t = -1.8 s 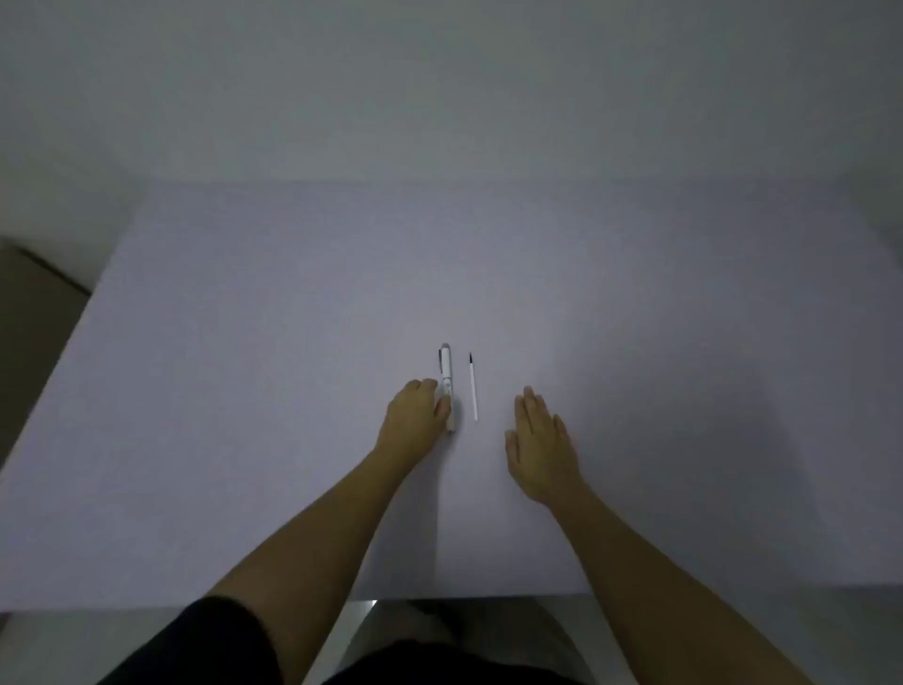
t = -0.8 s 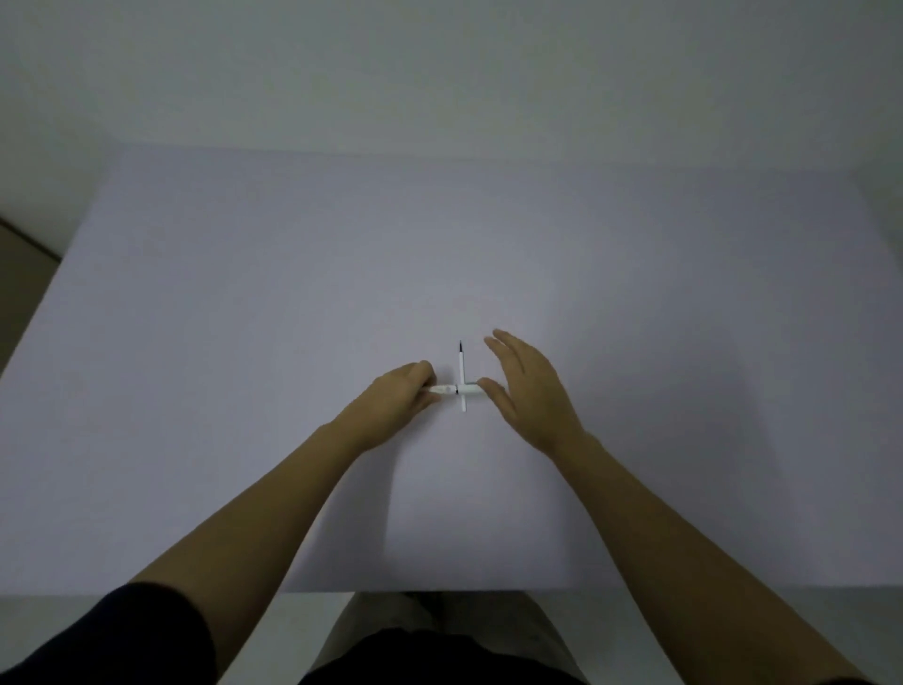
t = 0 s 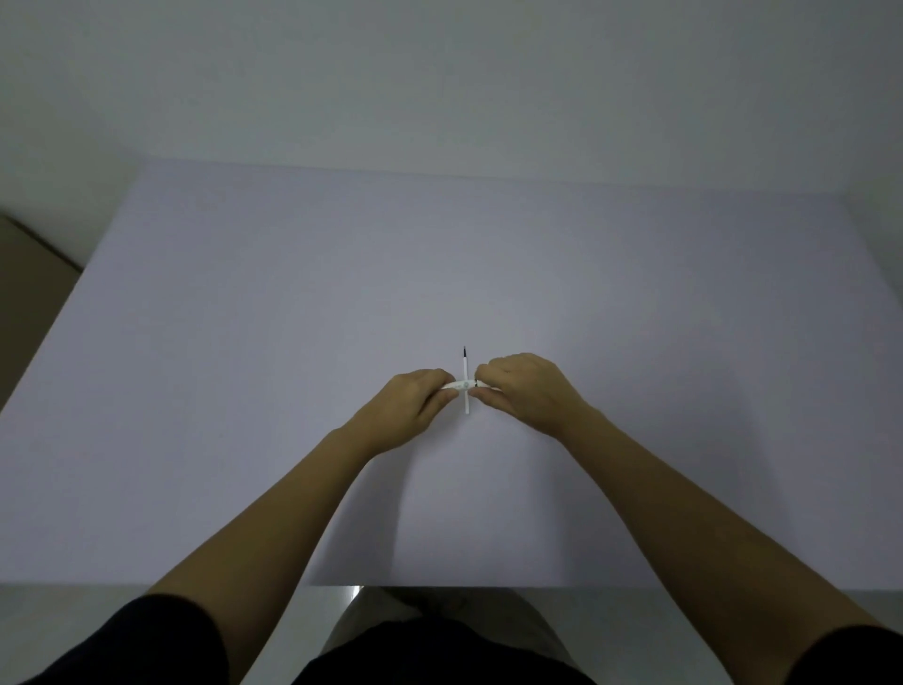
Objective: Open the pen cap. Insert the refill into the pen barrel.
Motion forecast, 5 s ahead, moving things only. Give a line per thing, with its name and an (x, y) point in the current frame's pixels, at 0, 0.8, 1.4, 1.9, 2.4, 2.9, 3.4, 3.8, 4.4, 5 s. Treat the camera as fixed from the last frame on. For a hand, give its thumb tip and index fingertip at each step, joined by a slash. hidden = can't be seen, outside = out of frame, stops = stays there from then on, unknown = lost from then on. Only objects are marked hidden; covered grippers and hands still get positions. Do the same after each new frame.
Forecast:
white pen barrel: (451, 386) (444, 386) (413, 372) (430, 361) (424, 361) (436, 368) (437, 368) (438, 374) stops
white pen cap with clip: (484, 384) (479, 384) (503, 361) (501, 385) (506, 388) (501, 394) stops
metallic pen tip section: hidden hidden (441, 357) (450, 339) (443, 339) (458, 363) (468, 362) (473, 367) stops
left hand: (453, 387)/(445, 397) (453, 387)/(429, 404) (415, 370)/(413, 387) (424, 360)/(436, 372) (418, 362)/(428, 373) (432, 367)/(432, 374) (434, 365)/(433, 380) (436, 374)/(433, 386) (432, 379)/(428, 388) (436, 379)/(425, 396)
right hand: (475, 387)/(498, 389) (466, 383)/(489, 390) (513, 368)/(496, 354) (504, 377)/(506, 364) (506, 375)/(516, 361) (465, 356)/(462, 351) (462, 365)/(460, 356) (462, 371)/(459, 355) (460, 376)/(461, 362) (464, 368)/(464, 365)

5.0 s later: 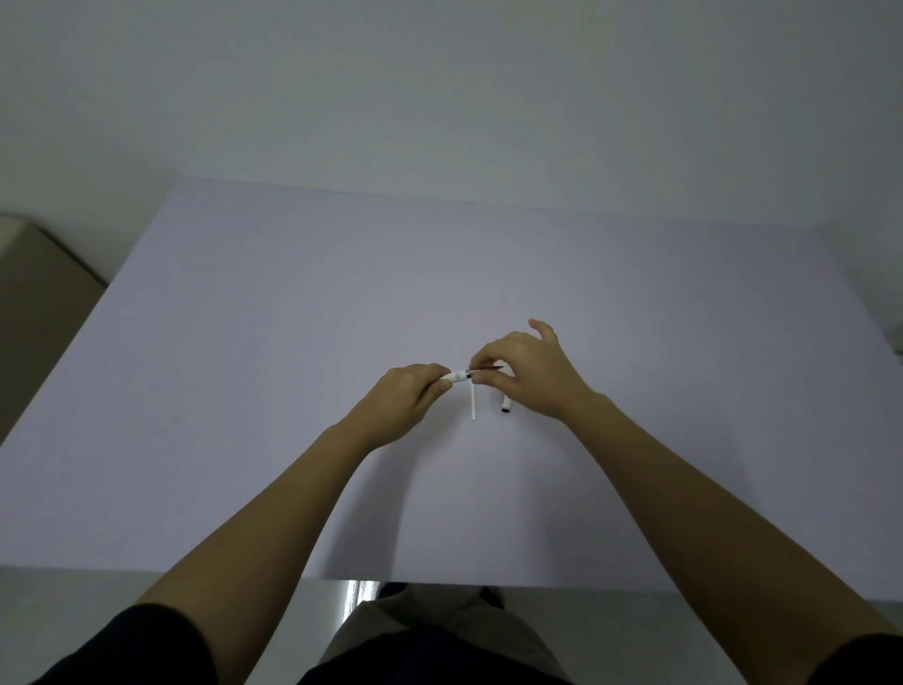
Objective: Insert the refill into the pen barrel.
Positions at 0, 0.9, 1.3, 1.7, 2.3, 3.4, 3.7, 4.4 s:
white pen barrel: (450, 377) (449, 378) (449, 380) (448, 381) (447, 383) (437, 375) (432, 373) (455, 360)
metallic pen tip section: (483, 370) (477, 373) (480, 370) (482, 370) (478, 376) (528, 388) (521, 397) hidden
clear refill with black and yellow ink: hidden hidden hidden hidden hidden (458, 362) (450, 361) (473, 348)
left hand: (448, 378)/(437, 395) (446, 380)/(442, 394) (447, 380)/(443, 393) (444, 382)/(443, 392) (445, 386)/(459, 375) (443, 374)/(451, 377) (436, 371)/(443, 376) (462, 355)/(467, 354)
right hand: (474, 369)/(474, 367) (479, 362)/(483, 375) (476, 367)/(474, 363) (477, 369)/(478, 367) (482, 366)/(478, 372) (524, 389)/(531, 382) (518, 396)/(527, 391) (478, 351)/(471, 349)

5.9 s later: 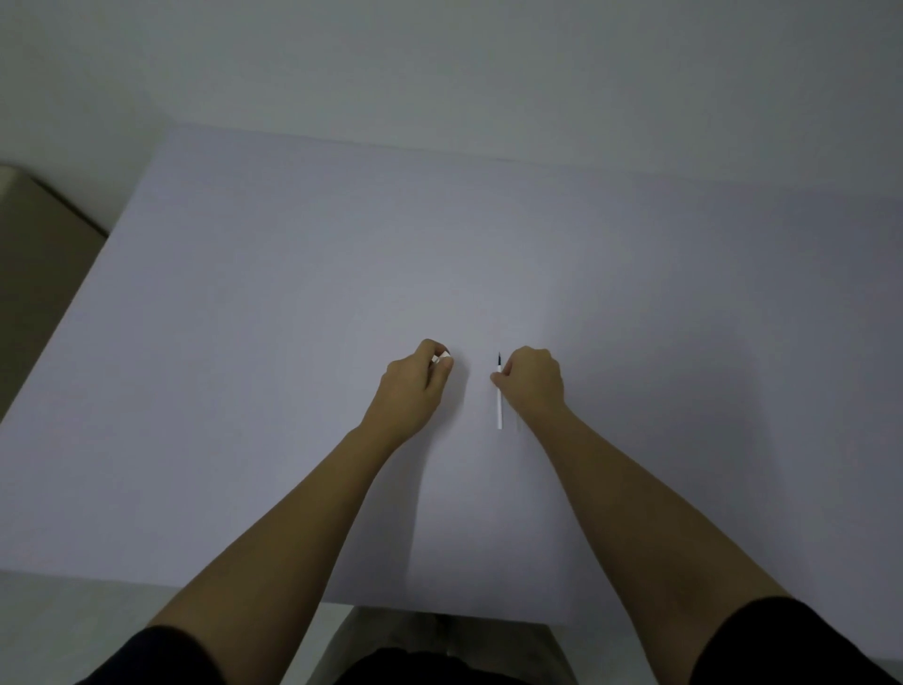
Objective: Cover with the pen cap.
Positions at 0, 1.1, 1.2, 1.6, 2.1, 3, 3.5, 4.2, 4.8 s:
white pen barrel: (439, 357) (482, 359) (482, 361) (480, 361) (488, 351) (464, 341) (467, 364) (478, 362) (485, 361)
white refill with black tip: (499, 391) (550, 324) (549, 327) (554, 327) (530, 334) (502, 318) (509, 350) (518, 354) hidden
metallic pen tip section: hidden (568, 426) (568, 426) (568, 426) (568, 426) (555, 411) (578, 362) (554, 341) (536, 358)
left hand: (445, 355)/(445, 361) (487, 363)/(496, 363) (487, 365)/(496, 363) (484, 362)/(495, 358) (495, 352)/(500, 352) (468, 345)/(476, 343) (473, 366)/(480, 365) (482, 364)/(493, 363) (488, 365)/(499, 360)
right hand: (499, 372)/(509, 376) (571, 306)/(561, 301) (570, 308)/(560, 303) (571, 312)/(562, 308) (520, 329)/(512, 332) (559, 400)/(566, 396) (579, 358)/(576, 351) (558, 337)/(559, 327) (529, 356)/(531, 347)

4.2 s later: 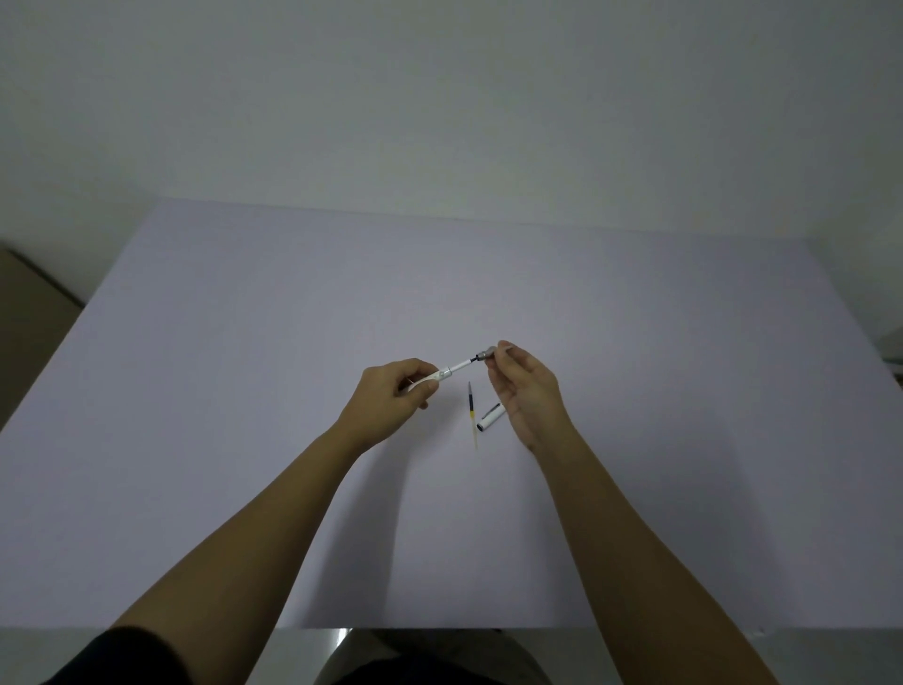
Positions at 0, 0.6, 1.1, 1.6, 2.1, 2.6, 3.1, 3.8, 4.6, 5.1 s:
metallic pen tip section: (488, 353) (473, 367) (472, 373) (476, 375) (473, 384) (479, 379) (469, 385) (482, 385) (475, 380) (480, 375)
right hand: (496, 354)/(496, 345) (472, 370)/(472, 362) (469, 381)/(469, 370) (465, 379)/(465, 376) (476, 358)/(472, 383) (472, 377)/(471, 372) (473, 369)/(474, 351) (475, 380)/(475, 380) (477, 366)/(471, 376) (479, 374)/(471, 369)

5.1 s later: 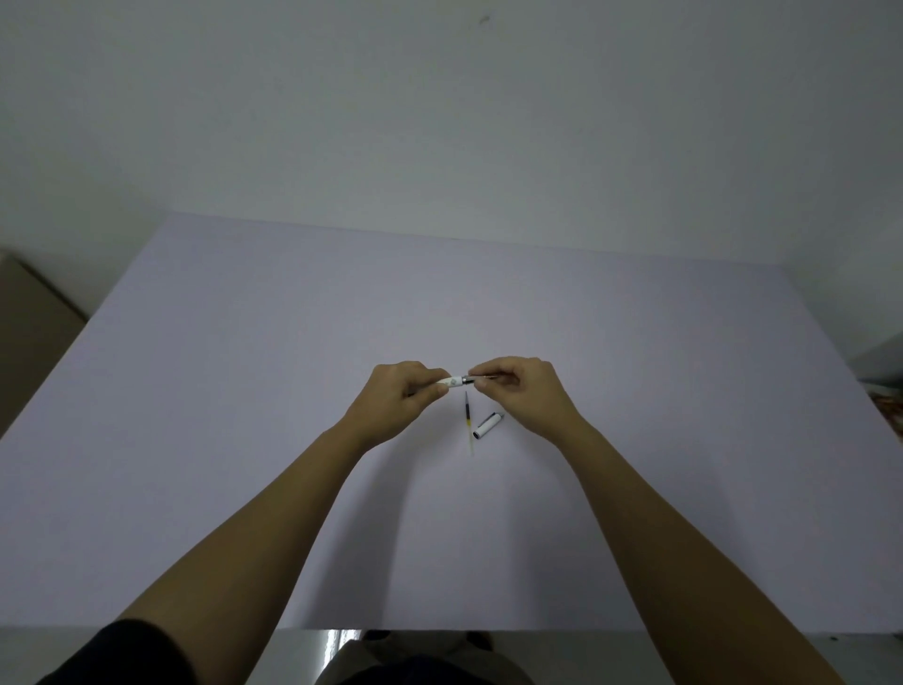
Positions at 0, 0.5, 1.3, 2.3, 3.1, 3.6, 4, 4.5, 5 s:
white pen barrel: (444, 381) (447, 374) (448, 374) (454, 377) (457, 373) (459, 367) (433, 362) (419, 359) (432, 375)
white pen cap with clip: (488, 425) (488, 425) (488, 425) (488, 425) (488, 425) (488, 425) (488, 425) (491, 419) (499, 349)
metallic pen tip section: (480, 379) (475, 371) (484, 371) (492, 373) (481, 370) (473, 359) (466, 350) (451, 349) (464, 363)
left hand: (444, 381)/(454, 379) (446, 374)/(456, 371) (450, 374)/(461, 371) (454, 377)/(466, 374) (455, 374)/(468, 370) (457, 368)/(467, 362) (431, 363)/(441, 359) (417, 360)/(428, 358) (433, 374)/(442, 370)
right hand: (478, 380)/(470, 375) (475, 368)/(470, 369) (475, 373)/(473, 366) (481, 374)/(479, 374) (487, 365)/(480, 376) (487, 358)/(480, 367) (510, 368)/(512, 385) (493, 411)/(506, 411) (506, 343)/(519, 345)

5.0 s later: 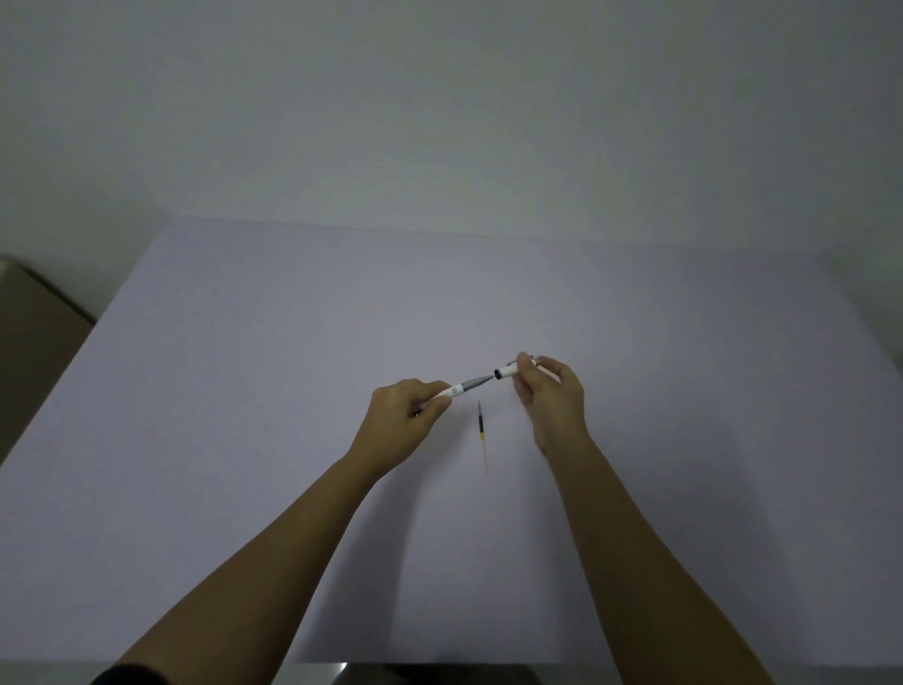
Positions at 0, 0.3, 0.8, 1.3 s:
white pen barrel: (443, 394) (444, 391) (449, 389) (446, 434)
white pen cap with clip: (515, 367) (501, 369) (483, 375) (452, 408)
left hand: (444, 394)/(453, 388) (448, 389)/(457, 383) (450, 390)/(454, 389) (447, 439)/(435, 463)
right hand: (522, 356)/(536, 358) (507, 355)/(521, 356) (498, 359)/(483, 367) (513, 435)/(517, 416)

